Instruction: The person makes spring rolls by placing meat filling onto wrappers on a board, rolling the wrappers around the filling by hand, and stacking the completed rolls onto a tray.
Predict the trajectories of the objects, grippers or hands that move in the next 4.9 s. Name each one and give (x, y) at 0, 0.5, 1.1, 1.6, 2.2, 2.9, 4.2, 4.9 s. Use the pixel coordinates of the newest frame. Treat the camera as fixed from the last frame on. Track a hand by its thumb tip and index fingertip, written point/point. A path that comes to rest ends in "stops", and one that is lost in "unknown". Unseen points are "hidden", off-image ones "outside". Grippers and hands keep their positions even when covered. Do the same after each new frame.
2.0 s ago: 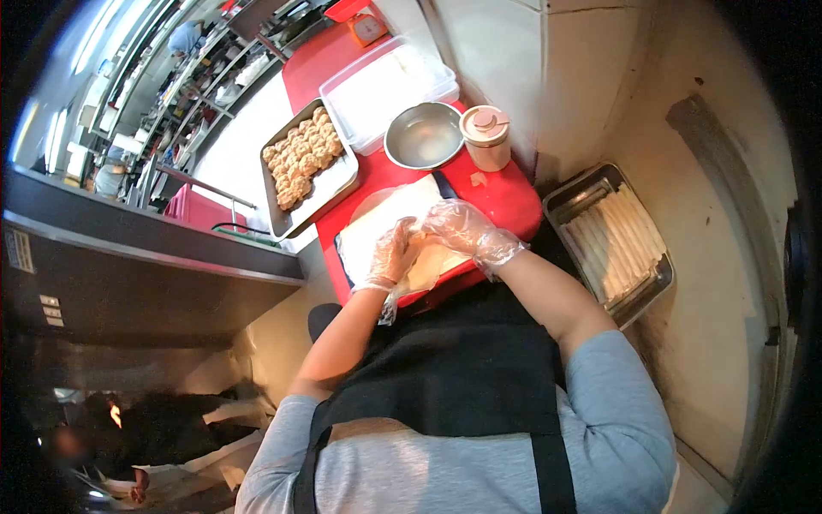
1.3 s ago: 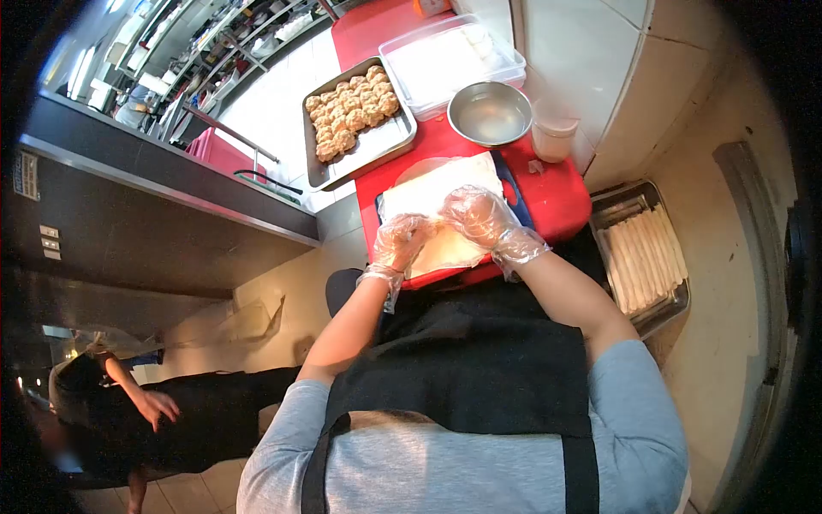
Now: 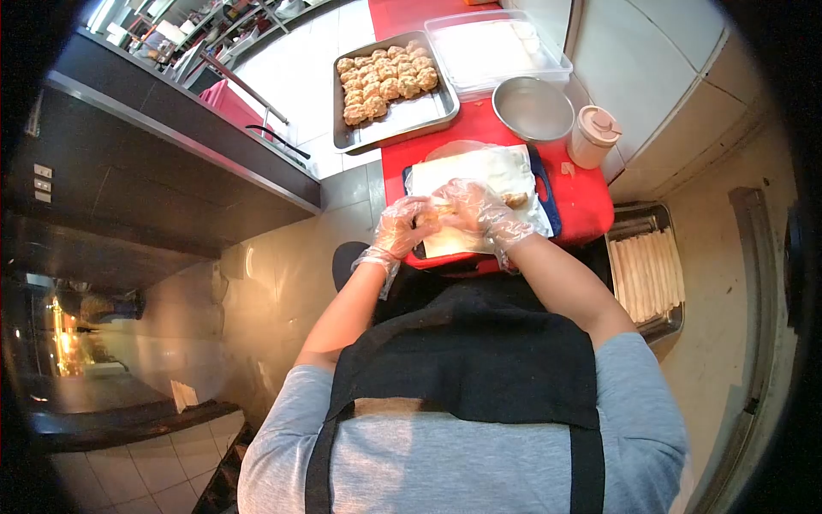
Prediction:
strip of meat filling: (456, 208) (458, 208) (463, 207) (480, 202) (485, 204) (476, 206) hidden hidden
left hand: (436, 221)/(430, 211) (430, 223)/(421, 199) (450, 217)/(445, 196) (479, 212)/(476, 189) (513, 207)/(510, 188) (439, 224)/(436, 191) (441, 201)/(436, 188) (464, 212)/(453, 195)
right hand: (439, 213)/(442, 203) (435, 206)/(434, 199) (475, 209)/(473, 200) (498, 210)/(496, 197) (531, 206)/(529, 192) (520, 204)/(519, 192) (509, 194)/(513, 184) (477, 222)/(476, 202)

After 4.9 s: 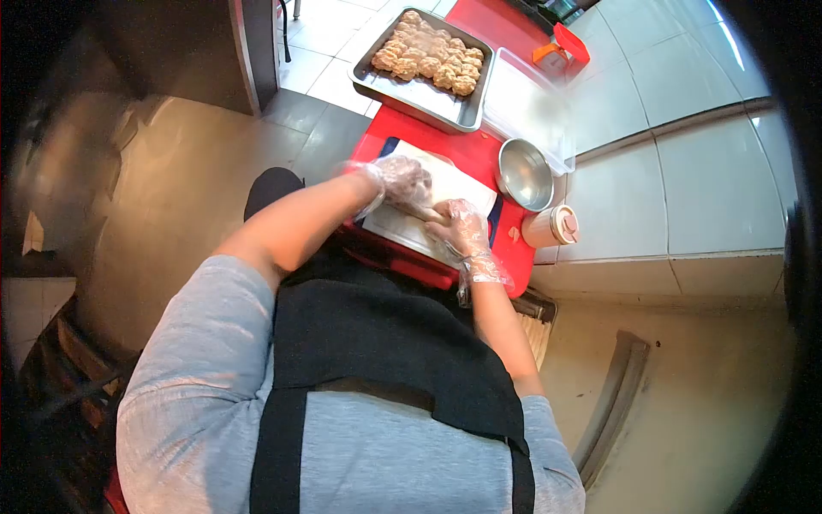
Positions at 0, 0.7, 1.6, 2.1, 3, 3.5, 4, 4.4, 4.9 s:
left hand: (421, 212)/(419, 191) (414, 176)/(423, 165) (433, 181)/(438, 174) (441, 178)/(434, 170) (436, 177)/(438, 171) (426, 241)/(432, 222) (415, 234)/(418, 218) (390, 207)/(395, 197) (408, 204)/(410, 195)
right hand: (427, 227)/(437, 211) (387, 211)/(391, 196) (411, 223)/(419, 207) (438, 237)/(443, 211) (463, 251)/(474, 219) (437, 237)/(441, 223) (433, 237)/(438, 222) (456, 239)/(457, 226) (447, 217)/(439, 206)

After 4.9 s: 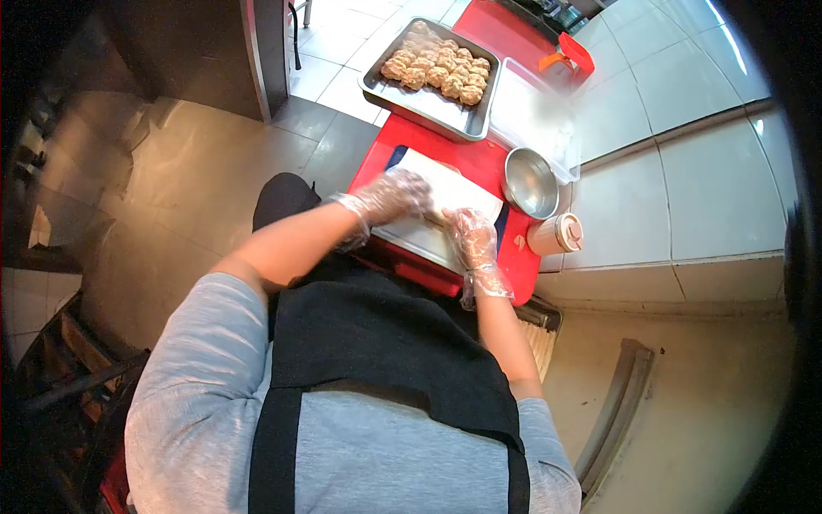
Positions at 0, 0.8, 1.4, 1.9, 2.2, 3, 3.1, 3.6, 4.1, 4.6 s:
white spring roll wrapper: (438, 206) (450, 191) (454, 188) (444, 217) (436, 211) (433, 211) (432, 211) (435, 213) (434, 212) (501, 252)
left hand: (416, 211)/(417, 202) (442, 206)/(440, 202) (429, 189)/(438, 183) (428, 265)/(451, 230) (428, 267)/(449, 228) (425, 269)/(446, 231) (426, 269)/(448, 231) (427, 270)/(446, 231) (428, 270)/(448, 230) (506, 293)/(531, 251)
right hand: (454, 224)/(446, 213) (457, 214)/(455, 201) (465, 213)/(465, 197) (462, 229)/(468, 211) (502, 176)/(520, 158) (450, 210)/(439, 200) (463, 233)/(458, 214) (461, 220)/(456, 202) (461, 223)/(459, 202) (536, 274)/(526, 260)

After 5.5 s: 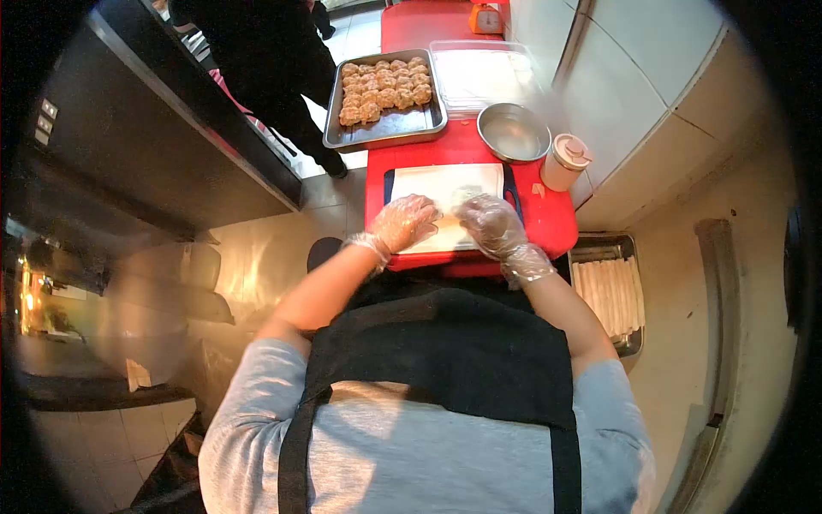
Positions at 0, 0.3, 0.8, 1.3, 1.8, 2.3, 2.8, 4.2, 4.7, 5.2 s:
white spring roll wrapper: (446, 213) (439, 207) (441, 188) (442, 171) (447, 173) (435, 170) (425, 178) (454, 178) (447, 190) (444, 197)
left hand: (435, 228)/(433, 213) (428, 214)/(425, 209) (435, 196)/(431, 189) (434, 179)/(429, 172) (461, 192)/(457, 169) (440, 151)/(436, 166) (447, 143)/(439, 155) (472, 175)/(475, 151) (469, 174)/(472, 174) (462, 192)/(466, 185)
right hand: (465, 219)/(462, 213) (452, 210)/(449, 204) (454, 195)/(447, 191) (455, 180)/(450, 175) (459, 176)/(465, 172) (451, 226)/(435, 227) (433, 209)/(453, 153) (452, 171)/(450, 165) (450, 187)/(451, 173) (447, 197)/(439, 169)

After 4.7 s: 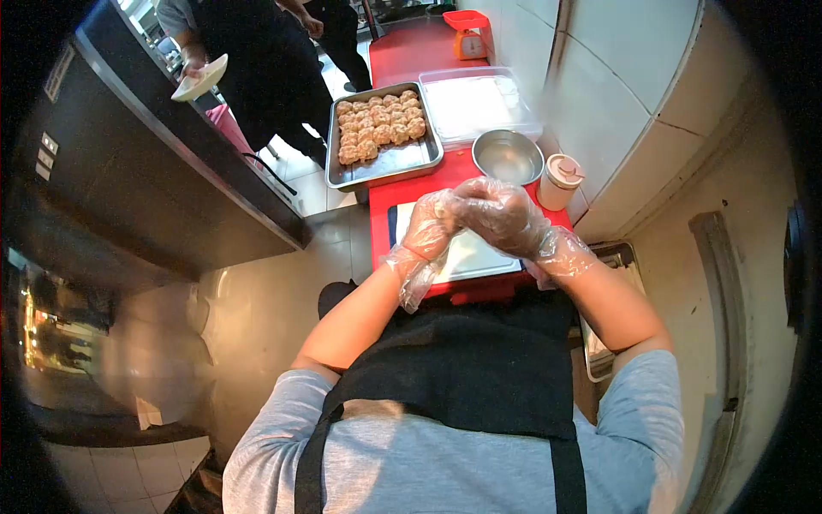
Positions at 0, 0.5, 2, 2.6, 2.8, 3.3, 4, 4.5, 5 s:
white spring roll wrapper: (452, 225) (449, 232) (439, 233) (429, 242) (428, 243) (420, 245) (426, 248) (431, 251) (450, 206)
left hand: (472, 208)/(474, 207) (466, 225)/(469, 218) (473, 253)/(483, 213) (462, 238)/(468, 220) (451, 222)/(447, 218) (458, 230)/(454, 225) (465, 240)/(474, 211) (459, 219)/(463, 215) (434, 265)/(416, 265)
right hand: (456, 223)/(455, 209) (453, 232)/(444, 206) (456, 217)/(448, 211) (439, 233)/(429, 213) (454, 185)/(432, 195) (473, 217)/(434, 201) (449, 220)/(440, 218) (462, 215)/(452, 205) (426, 211)/(429, 207)

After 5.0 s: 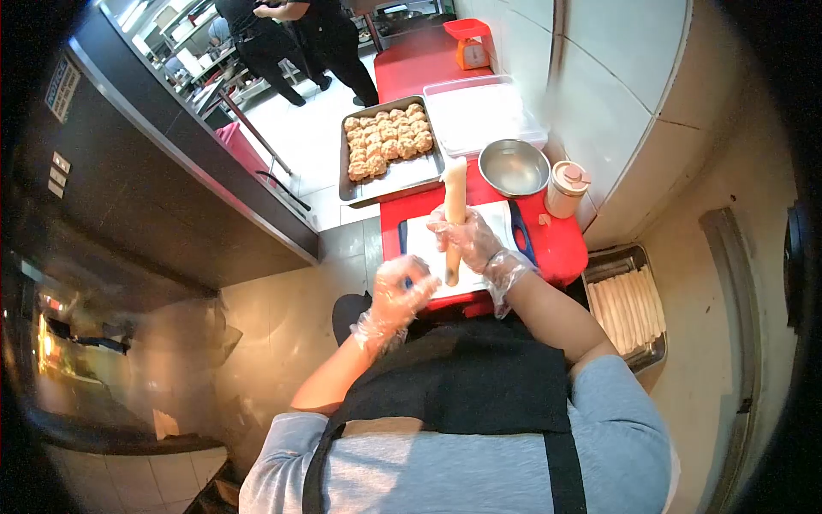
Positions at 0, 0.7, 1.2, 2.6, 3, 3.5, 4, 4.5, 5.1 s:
white spring roll wrapper: (455, 221) (462, 255) (457, 238) (452, 256) (449, 258) (456, 252) (452, 239) (612, 296) (639, 308)
left hand: (440, 280)/(423, 280) (465, 233)/(466, 235) (475, 230)/(474, 221) (483, 243)/(481, 231) (480, 240)/(482, 226) (427, 263)/(417, 235) (434, 250)/(436, 233) (428, 250)/(426, 242) (446, 300)/(447, 279)
right hand: (431, 227)/(434, 222) (458, 280)/(447, 270) (451, 236)/(451, 218) (454, 257)/(449, 228) (452, 246)/(446, 221) (503, 255)/(502, 232) (462, 254)/(453, 225) (598, 291)/(600, 270) (631, 296)/(637, 292)

